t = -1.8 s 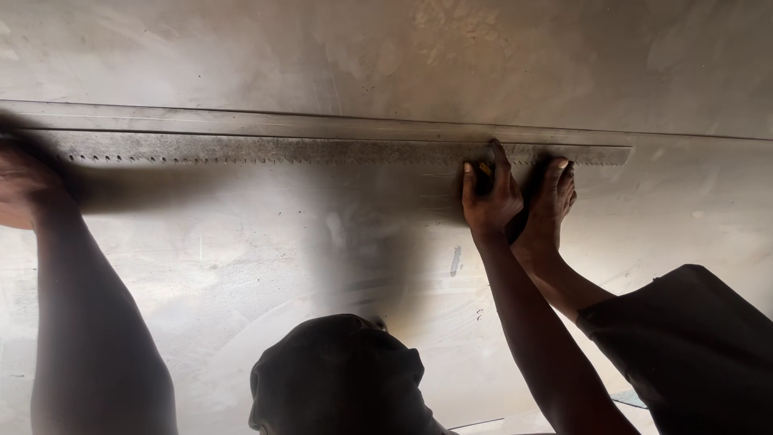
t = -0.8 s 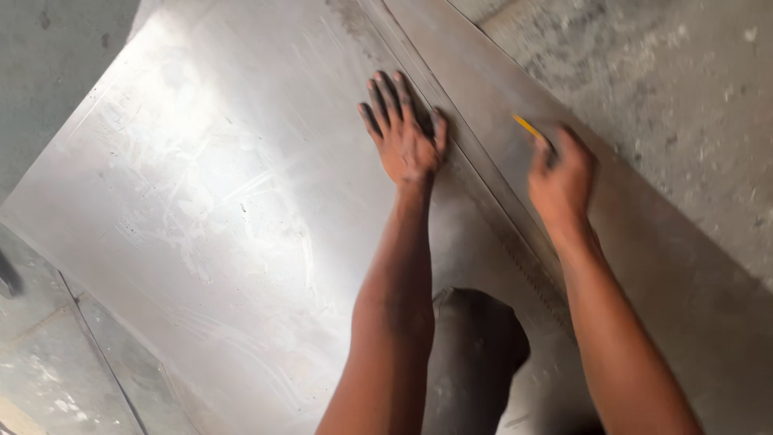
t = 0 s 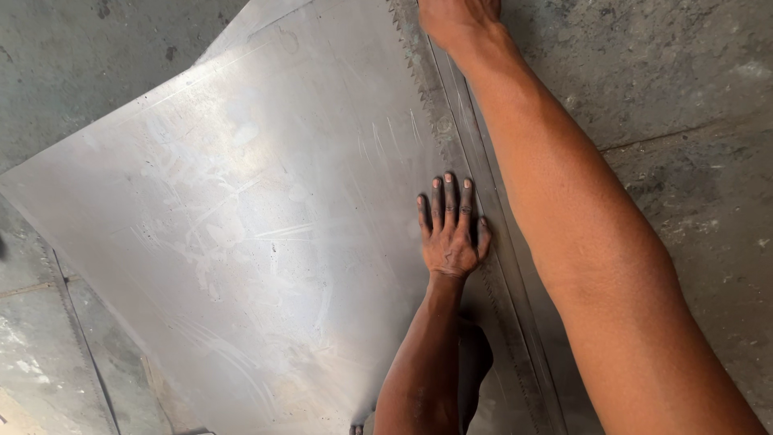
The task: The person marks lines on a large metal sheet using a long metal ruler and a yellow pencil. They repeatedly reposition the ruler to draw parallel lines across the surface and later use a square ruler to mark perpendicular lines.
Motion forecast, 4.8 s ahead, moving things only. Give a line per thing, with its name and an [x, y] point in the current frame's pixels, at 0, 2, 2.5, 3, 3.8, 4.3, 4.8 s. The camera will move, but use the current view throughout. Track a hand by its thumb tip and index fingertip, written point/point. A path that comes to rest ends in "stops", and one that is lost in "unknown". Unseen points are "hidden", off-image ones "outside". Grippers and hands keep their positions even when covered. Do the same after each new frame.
long serrated metal ruler: [465, 199] [477, 329] [480, 302] [476, 332] [474, 294] [447, 176] [441, 163]
yellow pencil: hidden outside outside outside [575, 332] [435, 9] hidden
left hand: [479, 219]/[463, 180] [437, 164]/[411, 124] [457, 190]/[430, 150] unknown
right hand: outside/[439, 11] outside outside outside [573, 347]/[581, 339] [453, 34]/[454, 6] [480, 191]/[474, 162]

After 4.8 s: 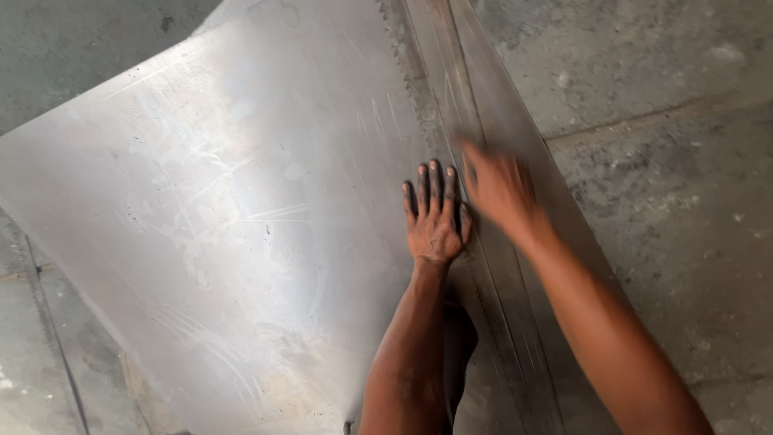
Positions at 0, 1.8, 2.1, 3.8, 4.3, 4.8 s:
long serrated metal ruler: [435, 145] [459, 332] [468, 329] [444, 292] [463, 270] [432, 168]
yellow pencil: hidden outside outside outside [521, 213] outside
right hand: [472, 173]/[466, 145] outside outside outside [530, 227]/[540, 215] [420, 3]/outside

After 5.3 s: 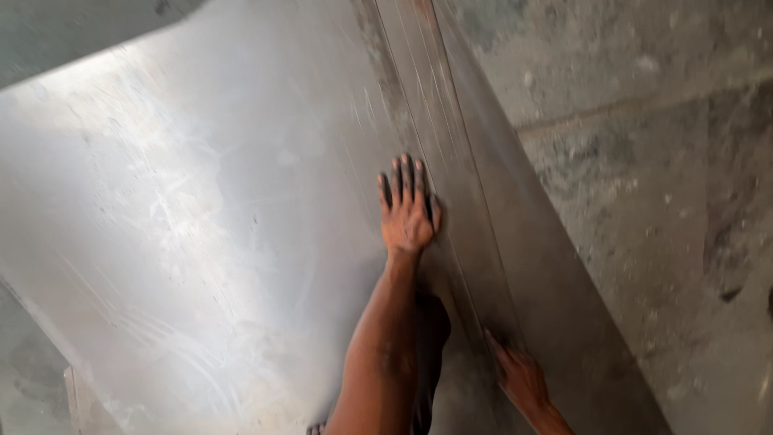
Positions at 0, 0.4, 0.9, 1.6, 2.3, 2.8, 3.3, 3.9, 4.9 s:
long serrated metal ruler: [432, 248] [432, 256] [430, 288] [427, 327] [427, 292] [414, 319] [422, 323] [428, 282] [395, 187]
yellow pencil: hidden hidden hidden outside hidden hidden hidden [511, 285] hidden
left hand: [431, 199]/[415, 163] [415, 182]/[397, 148] unknown
right hand: [495, 347]/[483, 312] [478, 314]/[462, 285] outside [463, 433]/outside outside outside outside [505, 298]/[512, 287] [377, 43]/[358, 8]

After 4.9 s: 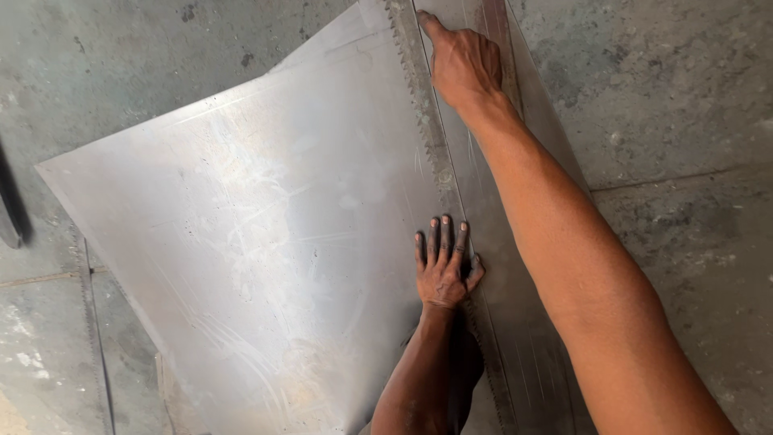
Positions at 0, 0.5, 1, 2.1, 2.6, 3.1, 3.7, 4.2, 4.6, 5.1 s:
long serrated metal ruler: [449, 205] [456, 192] [451, 199] [449, 300] [446, 320] [462, 348] [457, 327] [460, 367] [458, 361] [456, 307]
left hand: [474, 255]/[462, 222] [472, 243]/[466, 211] [469, 250]/[463, 218] [423, 183]/[408, 161] [399, 178]/[440, 171] [439, 222]/[414, 183] [443, 223]/[425, 186] [371, 187]/[403, 178] [368, 182]/[402, 169] [451, 241]/[432, 204]
right hand: [445, 58]/[429, 21] [522, 358]/[513, 327] [439, 47]/[429, 16] outside outside outside outside outside outside outside

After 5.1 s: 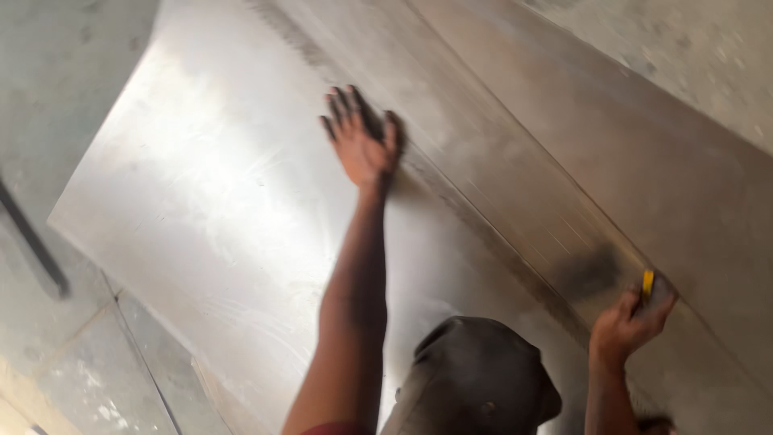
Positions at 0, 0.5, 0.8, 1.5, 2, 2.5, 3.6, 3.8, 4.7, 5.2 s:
long serrated metal ruler: [435, 185] [422, 170] [362, 93] [424, 166] [429, 172] [453, 222] [449, 209] [455, 230] [467, 247] [417, 186]
yellow pencil: [647, 284] [387, 39] outside hidden hidden hidden hidden hidden hidden [496, 187]
left hand: [388, 115]/[346, 85] [406, 120]/[367, 91] [412, 131]/[376, 101] [404, 125]/[375, 94] [384, 115]/[357, 85] [358, 111]/[331, 91] [388, 126]/[343, 95] [376, 125]/[333, 97] [334, 123]/[314, 102] [381, 130]/[339, 102]
right hand: [634, 283]/[646, 275] [396, 48]/[394, 32] outside [581, 278]/[543, 247] [411, 117]/[390, 98] outside [587, 372]/[621, 378] [587, 383]/[616, 386] [596, 391]/[623, 394] [503, 202]/[501, 190]

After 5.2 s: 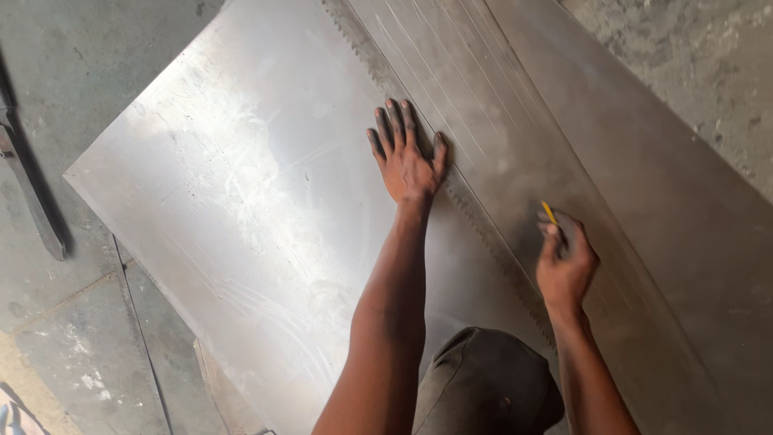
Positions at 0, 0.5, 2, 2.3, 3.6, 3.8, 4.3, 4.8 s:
long serrated metal ruler: [465, 199] [399, 97] hidden [486, 264] [396, 272] [425, 315] [375, 336] [374, 340]
yellow pencil: [550, 214] outside hidden [613, 432] outside outside outside outside
right hand: [554, 229]/[553, 217] outside outside outside [513, 430]/[529, 428] outside outside outside

